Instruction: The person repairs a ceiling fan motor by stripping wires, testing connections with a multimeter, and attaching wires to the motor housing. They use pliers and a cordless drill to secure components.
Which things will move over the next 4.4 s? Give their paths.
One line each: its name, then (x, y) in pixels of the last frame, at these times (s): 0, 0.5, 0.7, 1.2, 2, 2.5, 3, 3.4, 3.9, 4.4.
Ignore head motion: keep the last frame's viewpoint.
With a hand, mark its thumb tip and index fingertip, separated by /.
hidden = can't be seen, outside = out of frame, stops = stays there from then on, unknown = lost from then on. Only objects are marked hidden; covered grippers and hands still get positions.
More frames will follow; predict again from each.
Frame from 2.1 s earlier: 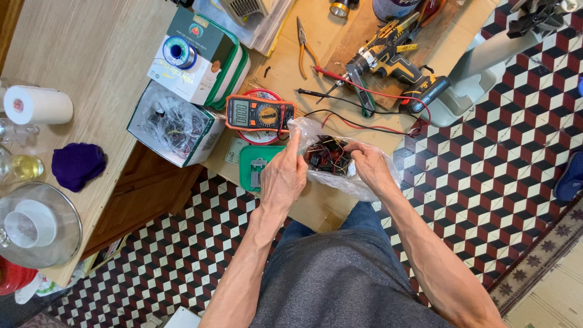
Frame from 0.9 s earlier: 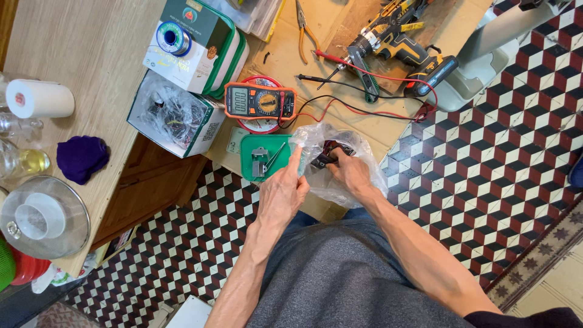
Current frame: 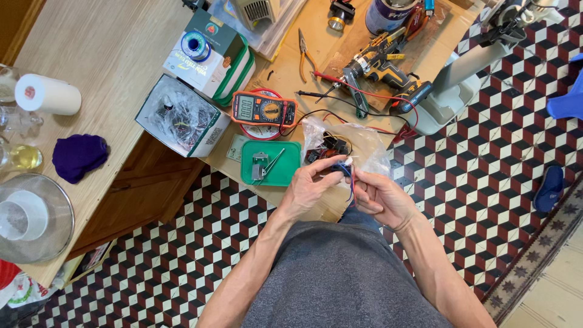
black capacitor with red and blue wires: (339, 169) (339, 162) (340, 163) (336, 160) (334, 160) (335, 160) (352, 186) (366, 206) (382, 229) (410, 212)
red multimeter probe: (327, 77) (327, 77) (327, 77) (327, 77) (327, 77) (327, 77) (327, 77) (327, 77) (327, 77) (342, 58)
left hand: (338, 177)/(343, 159) (332, 165)/(332, 152) (330, 164)/(333, 153) (327, 165)/(327, 152) (326, 168)/(323, 154) (328, 170)/(326, 156) (374, 191)/(384, 161) (386, 188)/(389, 183) (363, 203)/(370, 198) (393, 195)/(387, 184)
right hand: (362, 168)/(353, 181) (369, 167)/(361, 173) (371, 163)/(362, 166) (367, 166)/(357, 160) (396, 150)/(360, 156) (377, 161)/(368, 153) (375, 183)/(366, 179) (394, 187)/(384, 187) (395, 98)/(393, 87) (328, 76)/(330, 65)

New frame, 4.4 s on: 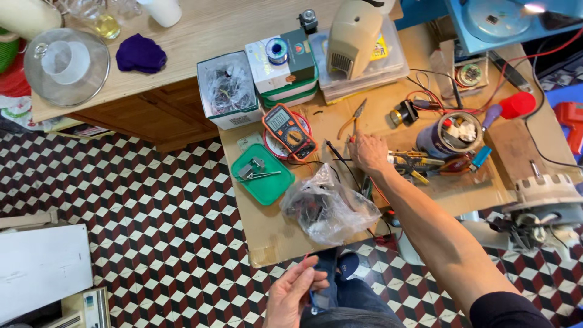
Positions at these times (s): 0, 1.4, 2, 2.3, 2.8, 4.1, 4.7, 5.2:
black capacitor with red and blue wires: (310, 296) (378, 215) (385, 225) (389, 227) (385, 231) (393, 245) (375, 236) (359, 211)
red multimeter probe: (354, 145) (397, 200) (409, 211) (410, 213) (433, 228) (416, 245) (399, 237) (382, 210)
black multimeter probe: (334, 150) (395, 200) (406, 211) (410, 215) (397, 236) (396, 262) (385, 260) (364, 231)
left hand: (309, 273)/(315, 260) (377, 187)/(381, 184) (387, 195)/(390, 193) (394, 198)/(395, 194) (392, 209)/(390, 205) (394, 233)/(393, 228) (384, 227)/(381, 224) (367, 200)/(365, 198)
right hand: (350, 146)/(359, 140) (397, 210)/(392, 214) (405, 220)/(397, 222) (405, 221)/(397, 225) (428, 212)/(411, 198) (416, 232)/(398, 221) (400, 223)/(383, 213) (381, 196)/(366, 186)

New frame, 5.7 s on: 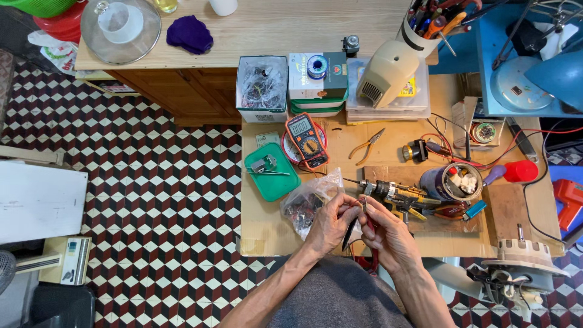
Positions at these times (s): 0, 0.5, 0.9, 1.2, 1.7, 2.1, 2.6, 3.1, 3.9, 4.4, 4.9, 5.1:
black capacitor with red and blue wires: (349, 216) (342, 211) stops
red multimeter probe: (369, 221) (364, 219) (364, 218) (364, 219) (363, 218) (363, 217) (363, 217) (363, 217) (359, 215) stops
right hand: (373, 209)/(362, 198) (366, 203)/(356, 193) (365, 201)/(355, 191) stops

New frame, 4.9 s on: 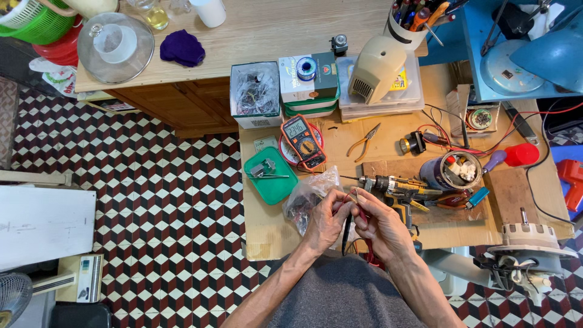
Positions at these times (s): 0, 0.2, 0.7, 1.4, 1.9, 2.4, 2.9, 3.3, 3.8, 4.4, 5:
black capacitor with red and blue wires: (341, 212) (341, 213) (340, 213) (341, 213) (332, 220) (334, 220) (337, 223) (348, 212) (381, 236) (392, 262) (399, 262)
red multimeter probe: (362, 215) (362, 214) (361, 214) (363, 215) (355, 213) (376, 173) stops
black multimeter probe: (346, 232) (346, 233) (345, 233) (346, 233) (349, 208) (360, 163) stops
left hand: (351, 204)/(349, 202) (351, 204)/(350, 203) (351, 204)/(348, 203) (352, 205)/(348, 203) (343, 189)/(343, 186) (333, 182)/(347, 180) (343, 187)/(355, 185) (347, 198)/(351, 202) (382, 229)/(392, 229) (403, 239)/(406, 237) (403, 256)/(401, 247)
right hand: (364, 199)/(353, 190) (364, 199)/(353, 190) (364, 199)/(353, 190) (365, 199)/(354, 190) (346, 214)/(343, 211) (372, 186)/(365, 183) (355, 199)/(349, 195) (357, 202)/(352, 203) (399, 206)/(390, 204) (426, 235)/(420, 232) (414, 242)/(410, 240)

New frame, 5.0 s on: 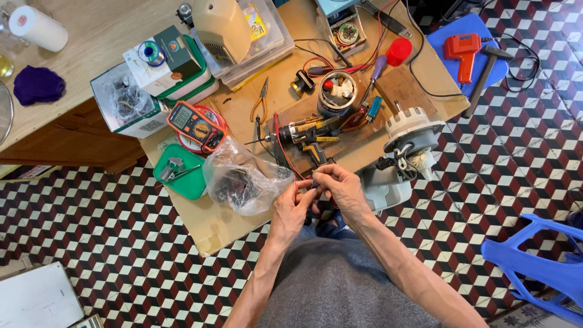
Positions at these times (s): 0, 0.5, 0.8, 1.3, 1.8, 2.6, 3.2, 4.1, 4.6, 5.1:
black capacitor with red and blue wires: (314, 199) (289, 182) (277, 170) hidden hidden hidden hidden hidden hidden (302, 181)
orange-handled wire cutters: (355, 119) (355, 119) (359, 130) (354, 135) (321, 186) (356, 216) (394, 219) (349, 195) (346, 188) (334, 160)
left hand: (312, 192)/(312, 185) (297, 162)/(298, 166) (285, 152)/(291, 153) (281, 147)/(286, 149) (298, 158)/(300, 160) (353, 190)/(353, 188) (376, 198)/(378, 195) (330, 185)/(330, 184) (327, 179)/(325, 177) (316, 151)/(316, 151)
right hand: (319, 176)/(318, 175) (324, 151)/(321, 153) (349, 151)/(346, 136) (350, 145)/(353, 140) (304, 169)/(297, 165) (336, 223)/(336, 230) (379, 217)/(372, 217) (340, 199)/(345, 194) (336, 191)/(347, 194) (327, 163)/(341, 172)

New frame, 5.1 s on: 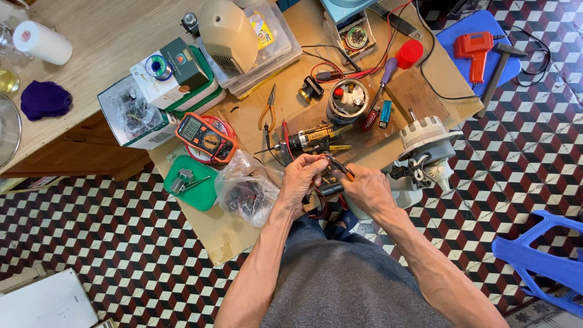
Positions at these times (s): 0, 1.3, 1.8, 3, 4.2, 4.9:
black capacitor with red and blue wires: (310, 192) (317, 170) (318, 166) (318, 166) (319, 168) (284, 192)
orange-handled wire cutters: (343, 169) (321, 180) (342, 152) (336, 151) (339, 156) (363, 142)
left hand: (324, 161)/(323, 160) (320, 137)/(321, 141) (320, 141)/(325, 141) (318, 142)/(322, 137) (319, 144)/(324, 140) (284, 168)/(286, 163)
right hand: (336, 173)/(350, 181) (318, 192)/(321, 201) (339, 166)/(335, 167) (330, 158)/(339, 152) (331, 158)/(337, 154) (353, 145)/(365, 138)

